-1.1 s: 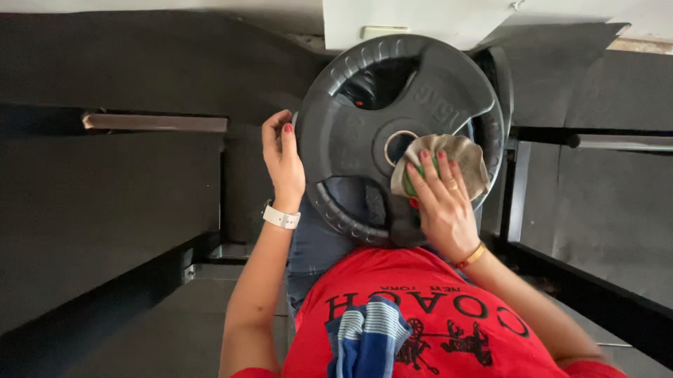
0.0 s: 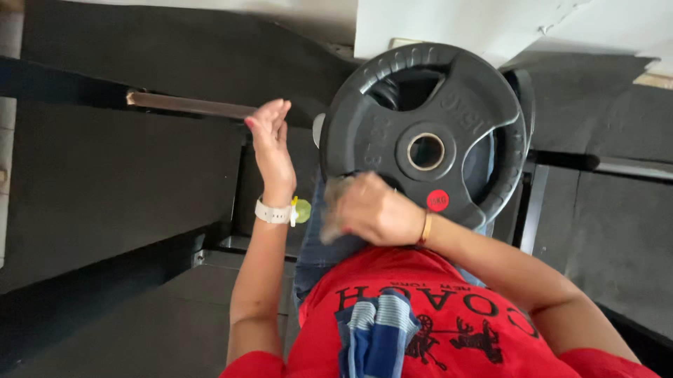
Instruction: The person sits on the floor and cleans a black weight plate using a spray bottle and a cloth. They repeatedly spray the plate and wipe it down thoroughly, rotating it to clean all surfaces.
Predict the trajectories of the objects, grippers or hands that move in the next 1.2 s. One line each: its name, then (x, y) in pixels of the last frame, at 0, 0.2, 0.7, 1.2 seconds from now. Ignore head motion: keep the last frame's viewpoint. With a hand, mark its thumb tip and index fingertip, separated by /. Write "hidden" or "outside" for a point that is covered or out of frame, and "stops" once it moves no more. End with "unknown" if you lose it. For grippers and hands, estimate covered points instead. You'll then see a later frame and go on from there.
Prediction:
beige and green cloth: (339, 208) (353, 141) (351, 143) (384, 166)
left hand: (243, 127)/(279, 106) (276, 118)/(314, 96) (301, 115)/(334, 102) (335, 122)/(332, 105)
right hand: (340, 233)/(329, 223) (344, 177)/(321, 160) (339, 169)/(321, 155) (380, 200)/(373, 187)

